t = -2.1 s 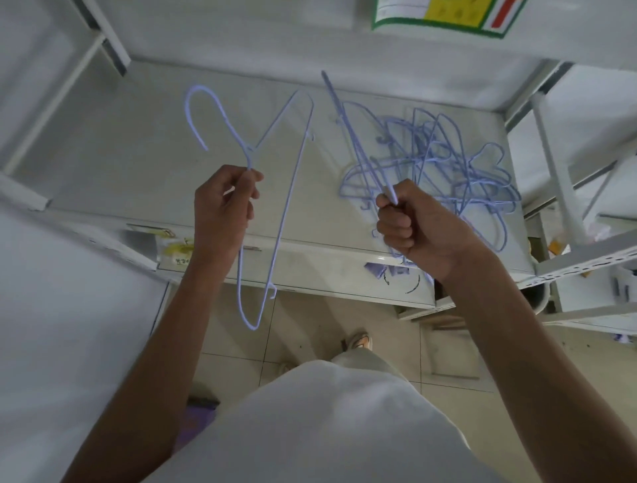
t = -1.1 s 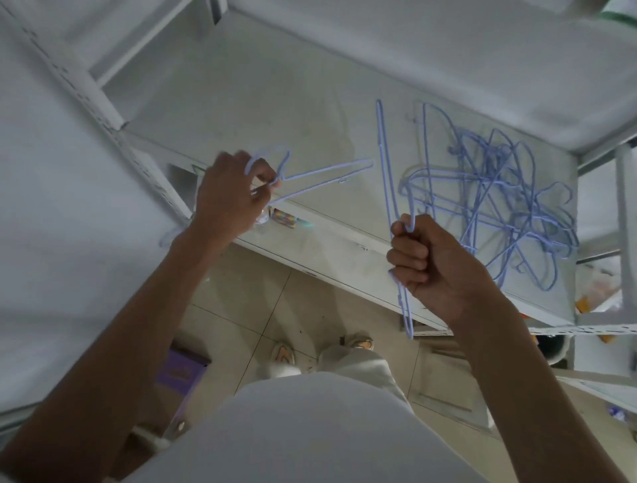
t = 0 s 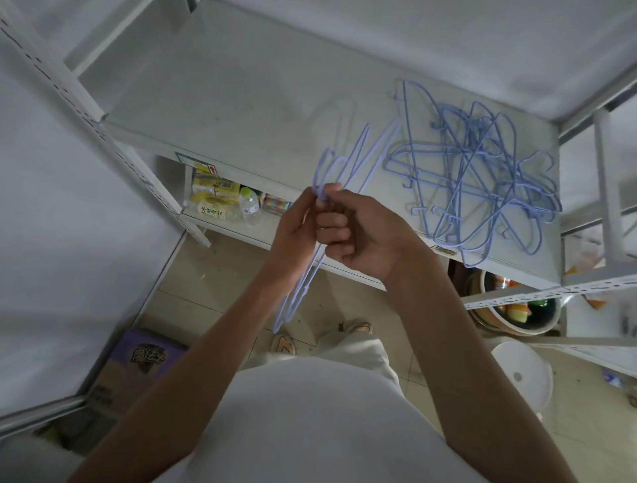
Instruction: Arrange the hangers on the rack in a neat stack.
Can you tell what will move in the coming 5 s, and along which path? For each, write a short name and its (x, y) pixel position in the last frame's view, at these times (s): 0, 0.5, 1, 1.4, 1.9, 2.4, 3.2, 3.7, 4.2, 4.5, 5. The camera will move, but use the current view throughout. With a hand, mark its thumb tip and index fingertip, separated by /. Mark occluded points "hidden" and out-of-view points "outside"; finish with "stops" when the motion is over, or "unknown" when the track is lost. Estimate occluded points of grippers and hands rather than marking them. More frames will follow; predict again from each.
light blue hanger, growing into a bunch: (317, 224) (331, 214) (363, 220) (408, 204) (413, 225) (431, 240) (438, 238) (418, 240) (413, 251) (397, 251) (351, 202)
small bunch of light blue hangers: (476, 189) (476, 189) (476, 189) (476, 189) (484, 190) (497, 208) (529, 201) (523, 188) (446, 169) (427, 162) (410, 147)
left hand: (321, 202)/(337, 197) (345, 181)/(338, 162) (375, 187)/(385, 193) (413, 173)/(418, 180) (418, 182)/(428, 184) (436, 199)/(445, 201) (441, 192)/(451, 194) (422, 195)/(434, 196) (410, 198)/(426, 198) (395, 203)/(411, 202) (354, 154)/(368, 154)
right hand: (320, 192)/(328, 207) (325, 229)/(313, 243) (368, 237)/(353, 256) (455, 252)/(435, 265) (512, 198)/(505, 224) (531, 221)/(525, 224) (583, 181)/(574, 185) (574, 184)/(556, 178) (465, 166)/(470, 162) (453, 158)/(460, 158) (405, 118)/(402, 120)

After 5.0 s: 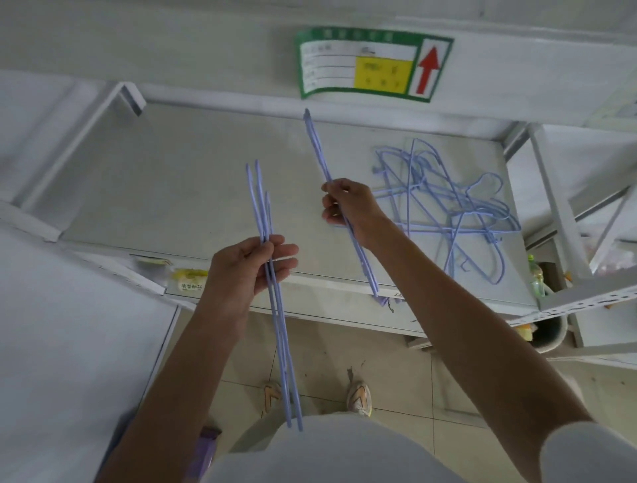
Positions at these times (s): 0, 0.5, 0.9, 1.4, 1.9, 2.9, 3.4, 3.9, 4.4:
light blue hanger, growing into a bunch: (275, 294) (245, 272) (226, 283) (235, 286) (275, 257) (330, 259) (353, 288) (366, 292) (386, 303)
small bunch of light blue hangers: (343, 209) (271, 283) hidden hidden hidden hidden hidden hidden hidden
light blue hanger: (430, 214) (430, 214) (430, 214) (430, 214) (430, 214) (430, 214) (447, 228) (488, 212) (434, 252)
left hand: (269, 246)/(283, 243) (237, 234)/(250, 230) (221, 241)/(240, 237) (243, 242)/(254, 246) (283, 226)/(292, 218) (331, 223)/(340, 225) (350, 249)/(355, 249) (362, 254)/(368, 253) (379, 260)/(387, 256)
right hand: (328, 187)/(324, 192) (262, 250)/(254, 259) (230, 256)/(221, 261) (236, 263)/(225, 276) (267, 277)/(256, 293) (447, 240)/(447, 257) (471, 229)/(471, 230) (523, 200)/(519, 205) (461, 244)/(456, 252)

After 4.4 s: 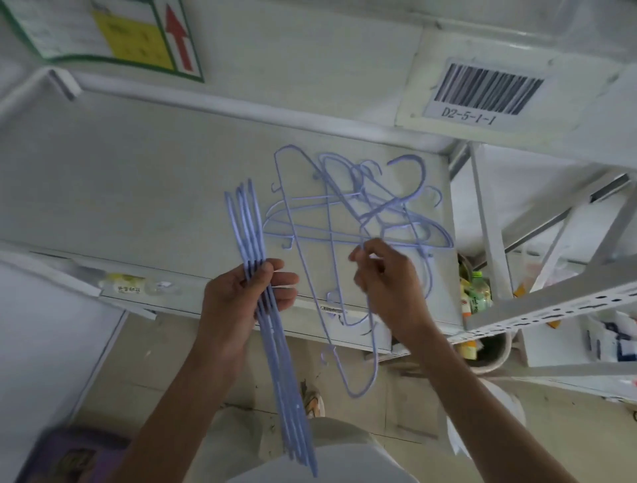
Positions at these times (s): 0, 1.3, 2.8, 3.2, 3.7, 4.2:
light blue hanger, growing into a bunch: (269, 319) (260, 308) (272, 328) (272, 325) (195, 343) (122, 365)
light blue hanger: (386, 224) (383, 222) (355, 218) (353, 215) (313, 234) (258, 260)
light blue hanger: (353, 219) (353, 219) (353, 219) (354, 221) (318, 239) (265, 263)
left hand: (264, 270)/(278, 267) (259, 275)/(270, 265) (268, 296)/(276, 288) (266, 291)/(275, 282) (187, 294)/(205, 283) (119, 312)/(144, 301)
right hand: (363, 257)/(356, 266) (367, 221)/(373, 224) (384, 208)/(391, 200) (378, 204)/(383, 207) (311, 219)/(318, 249) (252, 240)/(258, 249)

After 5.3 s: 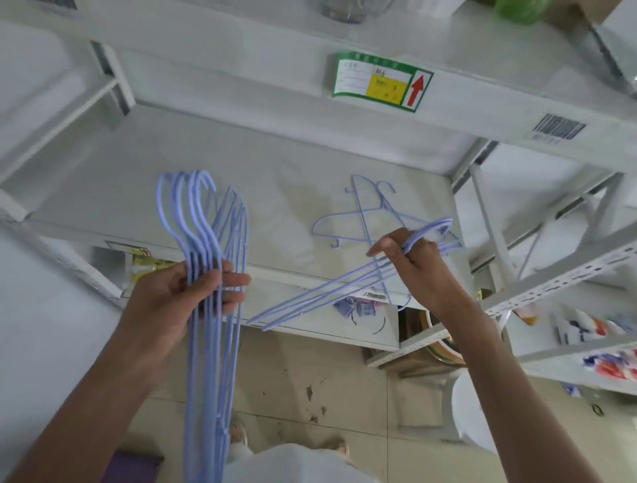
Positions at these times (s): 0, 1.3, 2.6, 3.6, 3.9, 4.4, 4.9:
light blue hanger, growing into a bunch: (211, 314) (403, 352) (332, 307) (367, 280) (363, 283) (335, 316) (336, 320)
light blue hanger: (363, 274) (416, 343) hidden hidden hidden hidden hidden
light blue hanger: (366, 281) (428, 345) hidden hidden hidden hidden hidden
light blue hanger: (383, 239) (383, 239) (383, 239) (392, 244) (403, 219) (395, 197) (388, 227)
left hand: (215, 273)/(230, 268) (406, 317)/(398, 309) (356, 275)/(355, 275) (369, 244)/(375, 241) (365, 244)/(373, 240) (329, 271)/(333, 266) (328, 279)/(336, 271)
right hand: (386, 236)/(371, 254) (393, 274)/(373, 245) (331, 392)/(319, 406) (417, 246)/(416, 248) (428, 210)/(425, 209) (424, 187)/(422, 189) (401, 217)/(408, 210)

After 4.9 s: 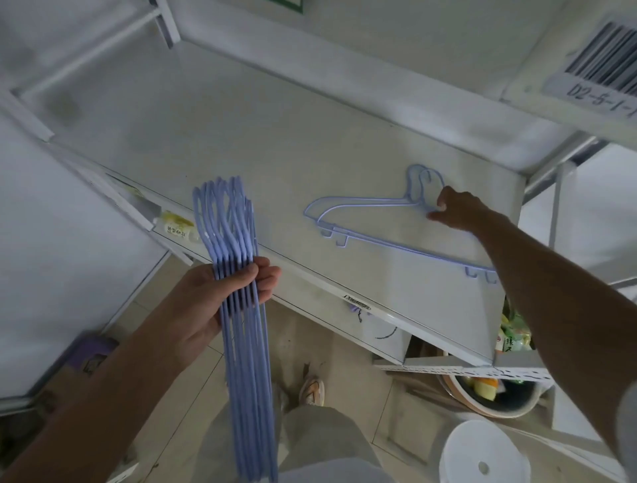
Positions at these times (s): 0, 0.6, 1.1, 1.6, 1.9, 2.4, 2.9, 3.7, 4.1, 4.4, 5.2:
light blue hanger, growing into a bunch: (242, 324) (268, 317) (283, 300) (294, 309) (288, 313) (290, 306) (241, 261) (325, 303) (332, 299) (361, 291) (401, 197)
light blue hanger: (408, 224) (403, 245) (423, 285) (427, 288) (397, 289) (425, 264) (415, 224) (349, 301) (353, 301) hidden hidden
light blue hanger: (413, 231) (395, 245) (416, 284) (418, 277) (400, 289) (428, 263) (416, 228) (352, 301) (357, 302) hidden hidden
left hand: (250, 270)/(266, 263) (278, 259)/(291, 256) (287, 241)/(301, 236) (300, 248)/(312, 244) (293, 253)/(304, 248) (294, 250)/(304, 246) (259, 192)/(276, 195) (344, 248)/(352, 250) (366, 247)/(364, 250) (390, 245)/(391, 244) (419, 155)/(426, 152)
right hand: (428, 215)/(442, 209) (416, 229)/(417, 234) (407, 238)/(410, 200) (405, 232)/(397, 202) (374, 229)/(377, 230) (382, 209)/(407, 223) (434, 171)/(409, 208) (335, 204)/(347, 231) (340, 222)/(352, 199) (374, 274)/(366, 282) (395, 228)/(374, 237)

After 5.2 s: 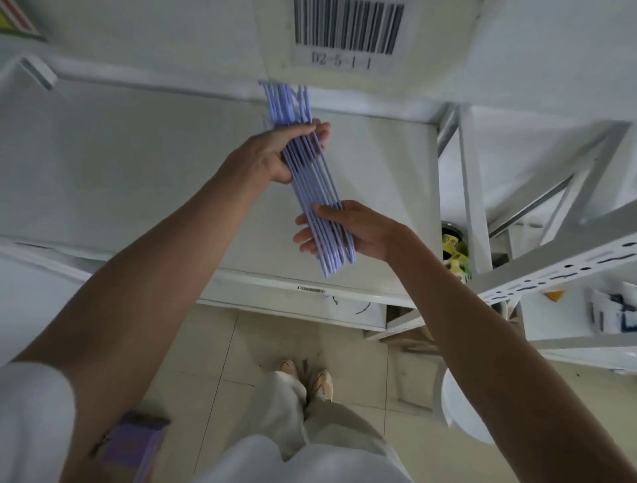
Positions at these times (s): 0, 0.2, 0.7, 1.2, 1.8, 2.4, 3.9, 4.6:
light blue hanger, growing into a bunch: (312, 179) (303, 191) (308, 188) (323, 194) (324, 201) (322, 197) (320, 213) (317, 218)
left hand: (317, 135)/(322, 131) (308, 164)/(313, 159) (317, 164)/(323, 164) (339, 163)/(348, 166) (329, 169)/(342, 169) (259, 135)/(272, 141) (307, 184)/(308, 186) (298, 191)/(289, 198)
right hand: (314, 211)/(300, 225) (306, 238)/(294, 253) (316, 237)/(301, 249) (319, 250)/(308, 255) (340, 199)/(339, 217) (343, 188)/(369, 216) (356, 190)/(363, 182) (353, 201)/(350, 215)

